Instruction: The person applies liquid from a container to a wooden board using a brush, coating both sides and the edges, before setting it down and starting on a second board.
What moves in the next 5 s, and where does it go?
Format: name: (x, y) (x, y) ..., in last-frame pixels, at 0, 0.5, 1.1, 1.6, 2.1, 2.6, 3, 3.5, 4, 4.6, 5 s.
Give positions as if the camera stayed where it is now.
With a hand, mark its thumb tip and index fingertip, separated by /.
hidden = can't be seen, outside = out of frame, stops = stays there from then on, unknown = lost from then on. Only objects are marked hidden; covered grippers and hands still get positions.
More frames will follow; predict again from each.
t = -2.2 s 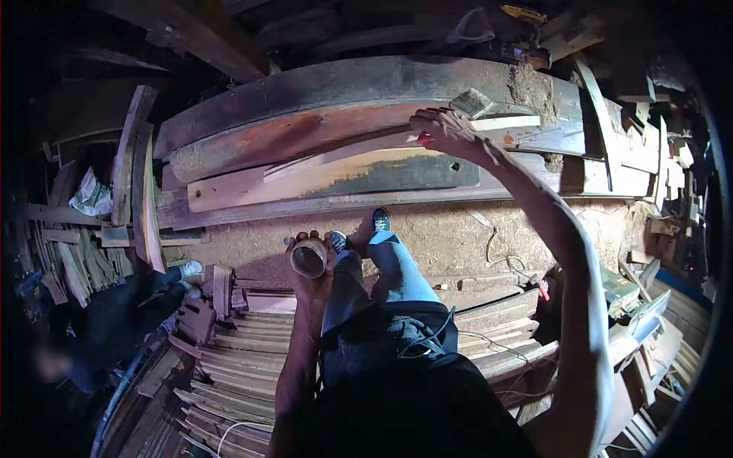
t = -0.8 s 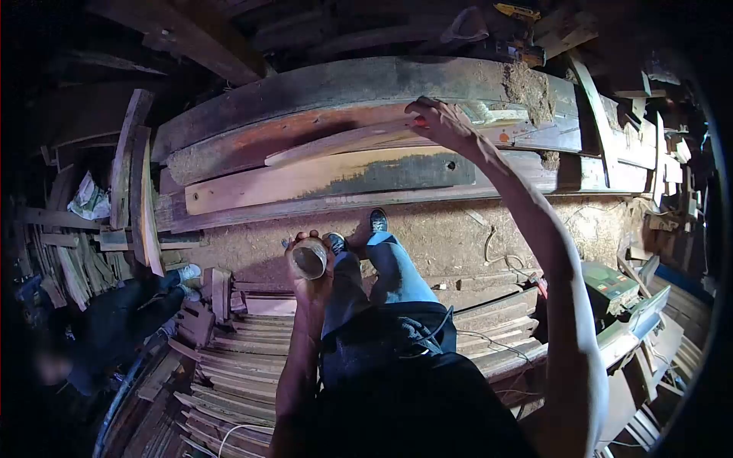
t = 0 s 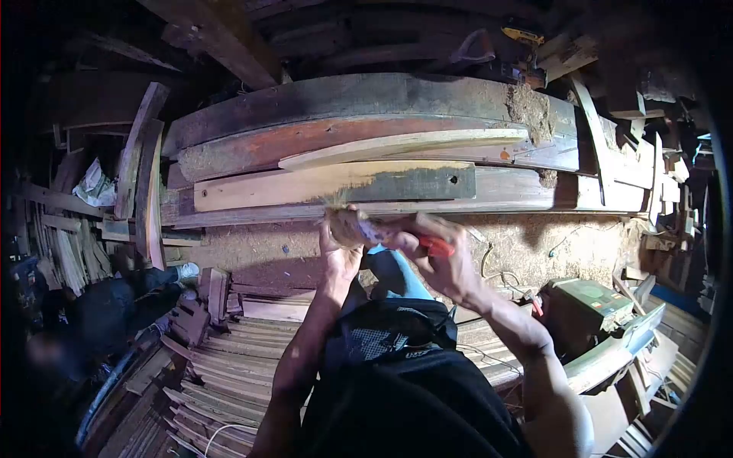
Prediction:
red-handled paintbrush: (387, 235) (381, 244) (376, 241) (382, 234) (391, 227) (395, 226) (347, 170) (342, 152) (334, 151) (358, 139) (453, 119)
clear plastic cup: (342, 230) (353, 230) (356, 230) (352, 229) (346, 236) (330, 234) (282, 225) (244, 221) (244, 219) (246, 217) (269, 222)
left hand: (323, 216)/(340, 206) (332, 217)/(349, 210) (334, 217)/(344, 211) (331, 216)/(342, 207) (327, 222)/(339, 214) (308, 222)/(321, 217) (264, 212)/(275, 206) (228, 205)/(239, 202) (228, 204)/(240, 201) (232, 203)/(244, 197) (254, 207)/(266, 202)
right hand: (397, 240)/(400, 231) (385, 251)/(387, 243) (367, 241)/(375, 230) (383, 230)/(391, 225) (406, 202)/(396, 217) (406, 222)/(409, 211) (355, 172)/(359, 164) (338, 148)/(346, 150) (337, 150)/(346, 148) (365, 132)/(374, 135) (463, 119)/(462, 119)

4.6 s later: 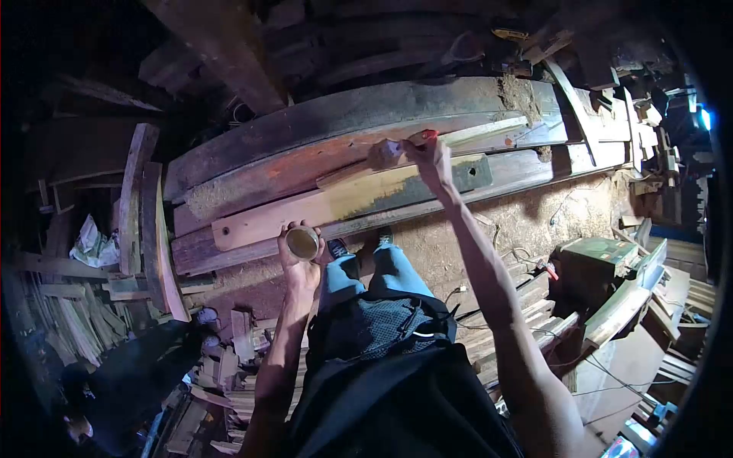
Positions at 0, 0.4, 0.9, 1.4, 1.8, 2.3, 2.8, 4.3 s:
red-handled paintbrush: (401, 148) (478, 119) (523, 127) (521, 120) (504, 120) (529, 110) (550, 112) (494, 138)
clear plastic cup: (301, 243) (329, 243) (360, 235) (375, 226) (384, 217) (374, 212) (373, 214) (362, 229)
left hand: (282, 231)/(294, 223) (311, 231)/(321, 224) (345, 221)/(356, 212) (359, 208)/(372, 202) (373, 202)/(381, 196) (363, 198)/(372, 190) (363, 201)/(370, 191) (347, 216)/(358, 207)
right hand: (409, 141)/(414, 143) (486, 117)/(484, 118) (525, 123)/(524, 123) (529, 115)/(527, 116) (515, 116)/(515, 114) (536, 108)/(534, 107) (543, 112)/(546, 111) (470, 136)/(468, 124)

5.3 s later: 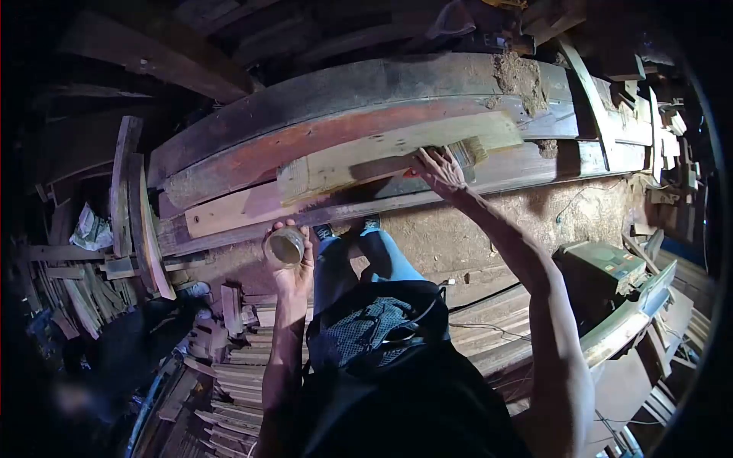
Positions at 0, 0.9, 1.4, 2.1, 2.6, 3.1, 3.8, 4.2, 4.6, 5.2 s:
red-handled paintbrush: (449, 160) (388, 202) (338, 267) (328, 244) (345, 233) (337, 243) (377, 182) (355, 176) (407, 166) (414, 159)
clear plastic cup: (285, 247) (303, 229) (318, 222) (319, 225) (319, 229) (312, 232) (301, 249) (275, 264) (266, 269) (240, 280)
left hand: (268, 237)/(278, 225) (279, 217)/(294, 209) (288, 215)/(309, 201) (290, 216)/(310, 206) (293, 216)/(310, 209) (288, 223)/(305, 212) (276, 241)/(289, 230) (254, 255)/(264, 247) (248, 262)/(256, 253) (224, 271)/(231, 264)
right hand: (421, 170)/(413, 156) (398, 207)/(399, 191) (348, 277)/(342, 266) (322, 255)/(323, 240) (351, 235)/(349, 220) (341, 245)/(343, 234) (380, 183)/(382, 179) (368, 173)/(373, 171) (404, 174)/(404, 153) (401, 157)/(402, 157)

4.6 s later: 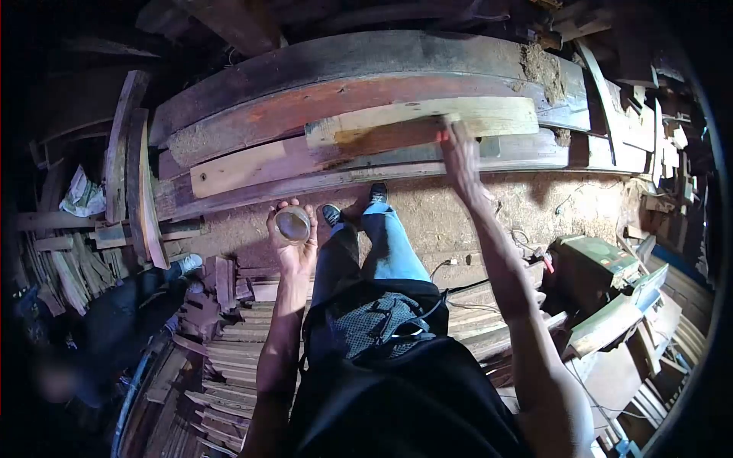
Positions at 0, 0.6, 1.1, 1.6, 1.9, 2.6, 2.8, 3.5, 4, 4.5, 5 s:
red-handled paintbrush: (447, 129) (454, 124) (307, 130) (486, 95) (304, 132) (466, 103) (371, 107) (453, 139) (562, 126) (523, 130) (470, 148)
clear plastic cup: (292, 224) (260, 236) (254, 232) (255, 226) (254, 224) (272, 218) (283, 204) (330, 183) (338, 180) (351, 172) (335, 198)
left hand: (272, 216)/(282, 205) (241, 226)/(251, 218) (237, 221)/(248, 211) (239, 216)/(249, 205) (238, 215)/(248, 204) (259, 207)/(267, 196) (269, 193)/(279, 182) (316, 165)/(329, 157) (325, 161)/(339, 153) (338, 153)/(351, 146) (321, 178)/(336, 170)
right hand: (443, 137)/(445, 117) (443, 120)/(442, 121) (308, 134)/(317, 127) (476, 86)/(479, 92) (307, 135)/(311, 122) (459, 103)/(461, 93) (375, 108)/(384, 98) (453, 144)/(454, 122) (554, 126)/(558, 124) (531, 133)/(531, 130) (476, 153)/(478, 142)

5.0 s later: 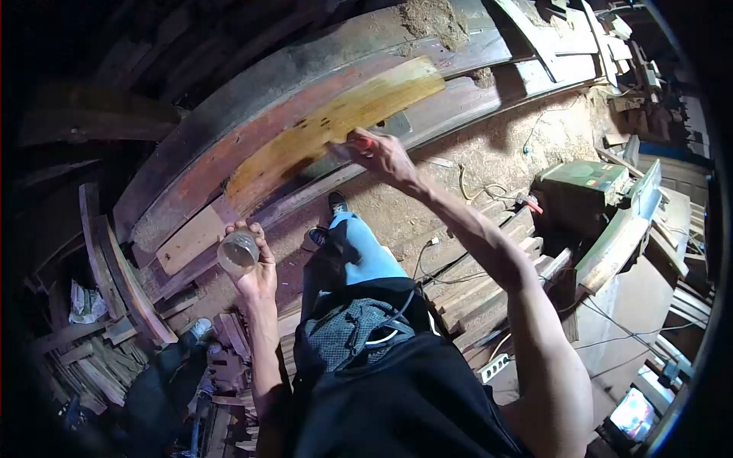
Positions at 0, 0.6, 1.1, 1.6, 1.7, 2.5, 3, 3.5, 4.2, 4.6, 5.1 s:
red-handled paintbrush: (349, 147) (416, 59) (459, 42) (378, 86) (426, 68) (389, 69) (309, 144) (455, 71) (395, 62) (341, 108) (453, 79)
clear plastic cup: (238, 252) (258, 249) (291, 222) (305, 216) (305, 213) (276, 225) (250, 246) (235, 260) (234, 269) (248, 259) (257, 248)
left hand: (221, 240)/(229, 228) (240, 242)/(246, 228) (271, 218)/(277, 201) (285, 210)/(292, 193) (285, 207)/(291, 191) (259, 222)/(262, 204) (233, 244)/(237, 227) (221, 255)/(224, 239) (221, 267)/(223, 249) (233, 255)/(235, 240) (242, 244)/(246, 227)
right hand: (359, 148)/(356, 136) (414, 69)/(409, 59) (457, 36)/(455, 44) (394, 82)/(391, 77) (436, 60)/(431, 59) (391, 67)/(388, 65) (312, 158)/(306, 142) (448, 73)/(444, 67) (393, 60)/(391, 61) (340, 115)/(328, 100) (457, 80)/(455, 70)

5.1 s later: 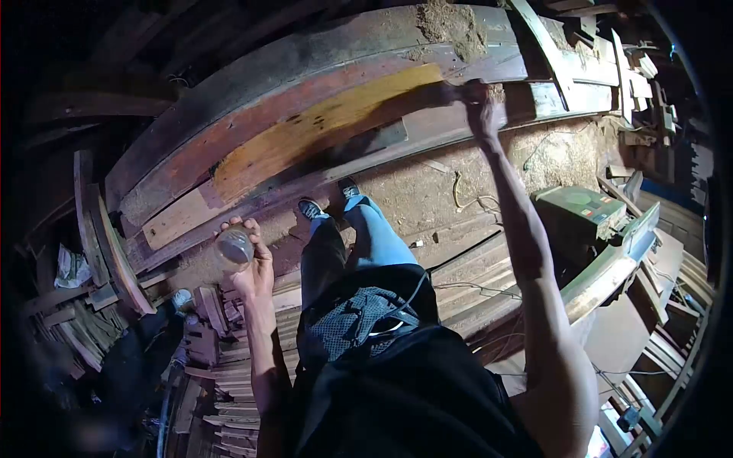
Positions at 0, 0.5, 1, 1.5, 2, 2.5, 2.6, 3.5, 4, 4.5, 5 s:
red-handled paintbrush: (460, 93) (367, 97) (353, 97) (346, 94) (352, 97) (360, 90) (361, 89) (352, 76) (311, 229) (309, 252) (292, 227)
clear plastic cup: (234, 247) (238, 260) (243, 277) (245, 281) (242, 286) (244, 282) (244, 280) (250, 270) (269, 224) (290, 209) (289, 213)
curved pale wooden board: (328, 124) (328, 124) (323, 128) (321, 127) (320, 137) (318, 124) (318, 123) (290, 137) stops
left hand: (219, 243)/(224, 225) (224, 255)/(226, 237) (226, 275)/(228, 257) (228, 277)/(230, 261) (228, 284)/(227, 266) (225, 277)/(229, 263) (226, 277)/(228, 262) (231, 266)/(235, 252) (239, 226)/(250, 206) (257, 210)/(275, 189) (259, 209)/(275, 193)
right hand: (463, 94)/(464, 83) (348, 109)/(332, 90) (341, 143)/(307, 105) (340, 140)/(313, 102) (329, 130)/(317, 115) (334, 120)/(318, 105) (333, 121)/(317, 103) (330, 85)/(327, 75) (336, 248)/(314, 222) (317, 264)/(297, 245) (291, 240)/(285, 222)

